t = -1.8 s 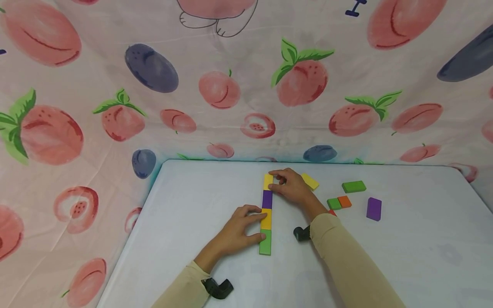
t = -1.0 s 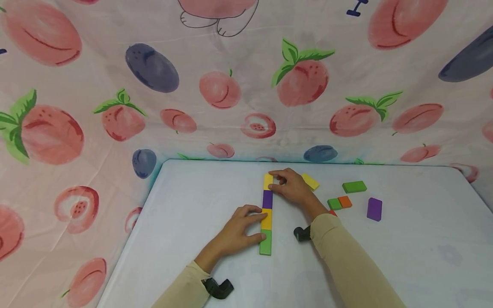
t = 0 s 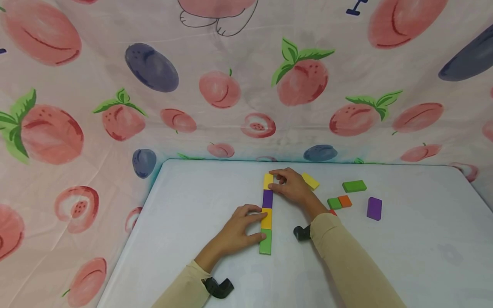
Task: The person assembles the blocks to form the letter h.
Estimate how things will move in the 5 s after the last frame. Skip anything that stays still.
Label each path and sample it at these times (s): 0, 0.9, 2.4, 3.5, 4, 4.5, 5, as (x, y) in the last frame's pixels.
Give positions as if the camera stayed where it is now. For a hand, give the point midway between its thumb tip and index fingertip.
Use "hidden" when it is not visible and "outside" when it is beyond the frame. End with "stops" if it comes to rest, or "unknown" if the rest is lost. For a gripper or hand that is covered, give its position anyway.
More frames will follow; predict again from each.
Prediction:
purple rectangular block: (374, 208) (374, 208) (374, 209) (375, 208) (368, 210) (349, 213) (328, 223)
right hand: (270, 180) (288, 169) (376, 204) (375, 205) (368, 206) (349, 208) (328, 217)

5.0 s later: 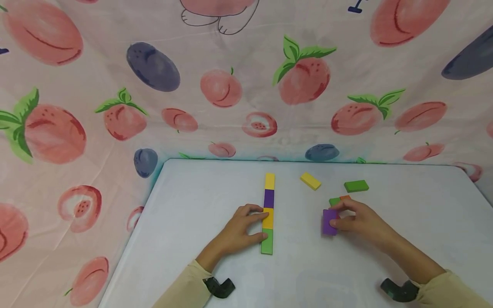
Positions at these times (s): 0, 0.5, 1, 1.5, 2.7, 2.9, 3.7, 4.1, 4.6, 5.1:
purple rectangular block: (330, 222) (320, 230) (318, 235) (319, 239) (320, 242) stops
right hand: (330, 216) (320, 223) (319, 229) (319, 234) (322, 243) (322, 243) (321, 241) stops

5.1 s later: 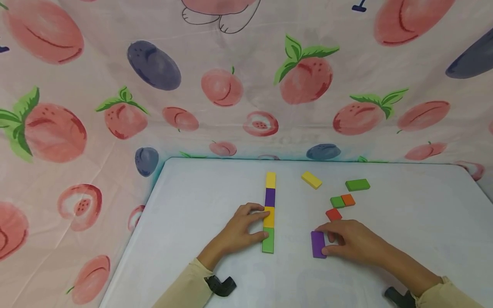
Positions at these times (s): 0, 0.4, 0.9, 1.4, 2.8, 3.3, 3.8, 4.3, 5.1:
right hand: (318, 242) (320, 242) (320, 243) (320, 243) (320, 242) (320, 219) (317, 184) (313, 177) (308, 180)

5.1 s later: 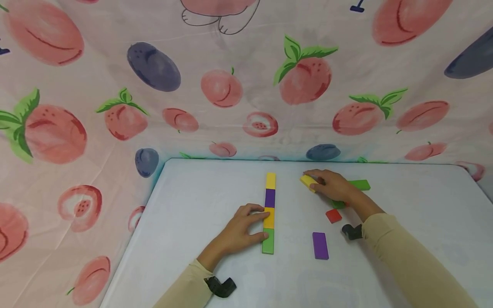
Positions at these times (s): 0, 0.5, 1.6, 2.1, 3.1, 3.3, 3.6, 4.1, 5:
yellow rectangular block: (309, 183) (315, 186) (318, 205) (318, 216) (318, 217) stops
small red square block: (334, 216) (334, 216) (334, 216) hidden hidden hidden hidden hidden (343, 201)
right hand: (308, 181) (313, 184) (320, 200) (319, 209) (321, 211) (320, 213) (319, 215) (320, 218) (319, 227)

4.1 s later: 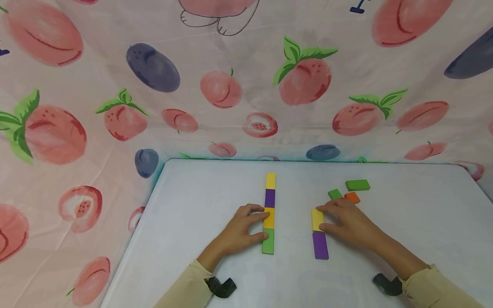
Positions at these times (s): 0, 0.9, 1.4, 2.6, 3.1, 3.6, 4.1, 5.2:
right hand: (320, 218) (318, 227) (318, 228) (318, 226) (318, 225) (317, 226) (320, 221) (358, 183)

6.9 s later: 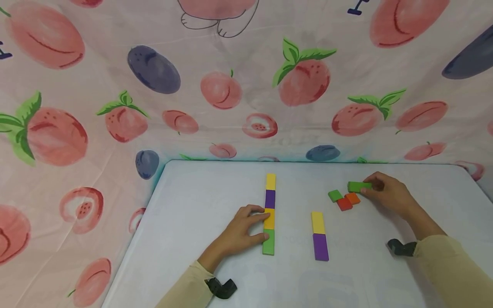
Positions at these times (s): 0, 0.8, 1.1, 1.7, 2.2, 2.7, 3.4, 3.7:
green rectangular block: (359, 187) (346, 180) (333, 180) (307, 186) (297, 192) (293, 195) stops
right hand: (362, 186) (353, 179) (339, 180) (313, 186) (302, 191) (298, 193) stops

